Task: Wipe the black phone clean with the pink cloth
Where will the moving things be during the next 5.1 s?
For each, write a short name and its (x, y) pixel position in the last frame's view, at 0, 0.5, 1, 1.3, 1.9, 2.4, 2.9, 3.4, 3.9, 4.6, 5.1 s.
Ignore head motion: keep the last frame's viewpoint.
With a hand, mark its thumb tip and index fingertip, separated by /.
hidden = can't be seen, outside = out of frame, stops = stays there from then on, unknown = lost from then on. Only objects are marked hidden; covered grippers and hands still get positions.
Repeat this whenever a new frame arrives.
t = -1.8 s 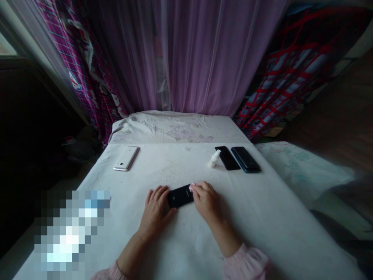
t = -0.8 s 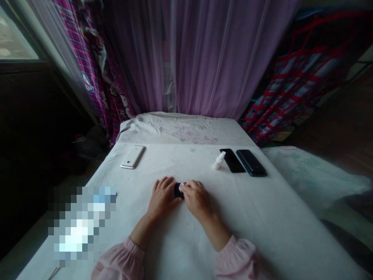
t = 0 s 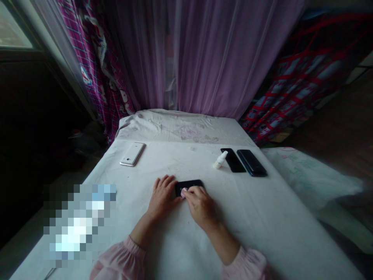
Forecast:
small black phone: (188, 187) (188, 189) (188, 188) (188, 188) (187, 187) (187, 187) (190, 193) stops
pink cloth: (184, 192) (199, 187) (186, 194) (199, 192) (201, 189) (191, 191) (203, 188) (178, 185) (200, 189) (204, 190) (221, 192)
left hand: (180, 197)/(178, 182) (178, 198)/(179, 181) (179, 197)/(179, 181) (178, 197)/(179, 182) (178, 197)/(178, 181) (178, 196)/(178, 181) (177, 198)/(180, 186) (179, 198)/(184, 193) (180, 199)/(186, 193) (180, 198)/(186, 193) (182, 199)/(186, 182)
right hand: (187, 193)/(181, 192) (201, 189)/(196, 187) (188, 194)/(185, 196) (200, 192)/(196, 193) (202, 191)/(198, 192) (194, 192)/(190, 194) (203, 188)/(200, 187) (180, 184)/(178, 185) (198, 189)/(195, 188) (203, 190)/(200, 189) (222, 190)/(218, 190)

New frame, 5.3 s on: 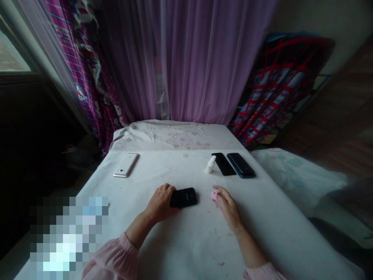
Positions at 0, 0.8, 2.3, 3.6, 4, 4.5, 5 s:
small black phone: (182, 198) (206, 196) (222, 163) stops
pink cloth: (214, 195) (214, 209) (234, 178) (215, 189) (208, 186) (198, 184) (186, 191)
silver phone with black screen: (126, 164) (126, 164) (126, 164) (180, 191) (188, 193) (188, 196) (183, 198)
left hand: (176, 207)/(177, 193) (202, 201)/(198, 192) (131, 172)/(118, 167) (171, 183)/(170, 191) (187, 203)/(180, 186) (186, 209)/(182, 191) (186, 208)/(180, 191)
right hand: (216, 192)/(211, 189) (211, 198)/(209, 202) (227, 174)/(228, 170) (215, 186)/(210, 186) (207, 185)/(206, 184) (199, 184)/(196, 184) (189, 191)/(185, 191)

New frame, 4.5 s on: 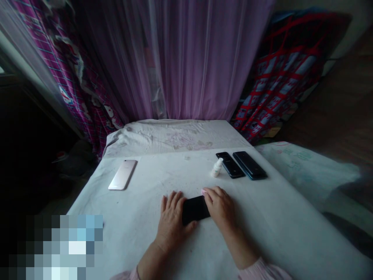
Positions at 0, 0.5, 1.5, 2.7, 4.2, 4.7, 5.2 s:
pink cloth: (204, 191) (192, 200) (191, 200) (208, 192) (213, 201) (210, 202) (197, 212)
right hand: (205, 191)/(202, 191) (195, 200)/(191, 200) (194, 200)/(190, 200) (210, 192)/(207, 193) (215, 202)/(211, 201) (211, 202)/(208, 201) (199, 212)/(196, 212)

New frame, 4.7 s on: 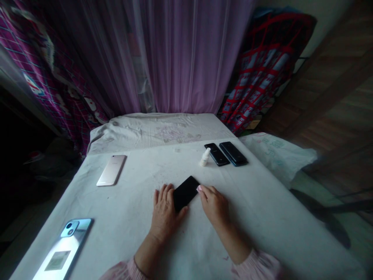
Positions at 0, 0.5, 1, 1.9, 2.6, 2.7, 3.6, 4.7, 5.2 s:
pink cloth: (199, 189) (188, 199) (201, 181) (191, 192) (188, 194) (189, 196) (191, 201) (192, 190) (194, 188)
right hand: (201, 189)/(198, 188) (190, 199)/(187, 199) (203, 181)/(199, 180) (192, 191)/(187, 191) (189, 194)/(185, 194) (190, 196)/(186, 195) (192, 200)/(186, 201) (194, 191)/(189, 191) (196, 189)/(191, 189)

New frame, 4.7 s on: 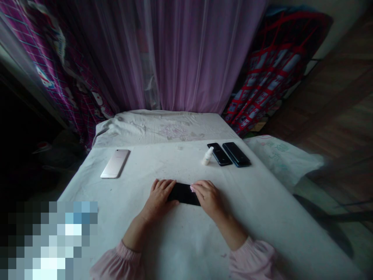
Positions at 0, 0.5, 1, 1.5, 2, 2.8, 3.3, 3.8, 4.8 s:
pink cloth: (193, 187) (195, 186) (198, 193) (199, 200) (201, 191) (194, 197) (172, 179) (193, 175) (172, 186)
silver phone with black screen: (185, 194) (185, 193) (185, 193) (185, 193) (186, 195) (185, 197) (184, 200) (183, 197) (163, 199)
left hand: (178, 201)/(177, 181) (177, 201)/(176, 182) (178, 201)/(176, 182) (177, 201)/(177, 182) (177, 201)/(177, 181) (194, 214)/(175, 183) (193, 214)/(174, 182) (203, 219)/(194, 192) (161, 211)/(153, 191)
right hand: (194, 188)/(189, 188) (197, 186)/(191, 186) (199, 193)/(194, 193) (202, 200)/(196, 198) (203, 192)/(197, 191) (197, 195)/(192, 197) (173, 177)/(170, 179) (193, 172)/(190, 173) (173, 185)/(169, 187)

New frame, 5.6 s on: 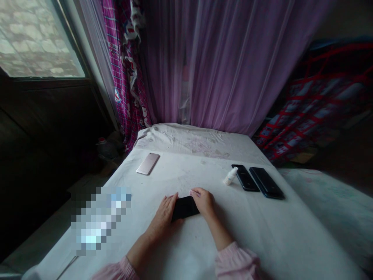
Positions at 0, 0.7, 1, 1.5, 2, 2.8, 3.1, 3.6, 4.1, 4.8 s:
pink cloth: (193, 193) (200, 200) (200, 205) (190, 204) (199, 206) (202, 208) (204, 221) (204, 217) (203, 207) (203, 209)
silver phone with black screen: (184, 208) (183, 209) (185, 212) (185, 213) (187, 214) (191, 215) stops
left hand: (178, 218)/(179, 194) (174, 217)/(171, 197) (178, 221)/(174, 197) (179, 223)/(176, 198) (180, 223)/(176, 199) (189, 228)/(186, 201) stops
right hand: (192, 192)/(190, 192) (199, 199)/(196, 201) (200, 203)/(197, 207) (191, 202)/(187, 204) (200, 205)/(197, 206) (206, 209)/(199, 207) (208, 223)/(200, 221) (207, 218)/(199, 215) (206, 208)/(199, 207) (205, 209)/(199, 208)

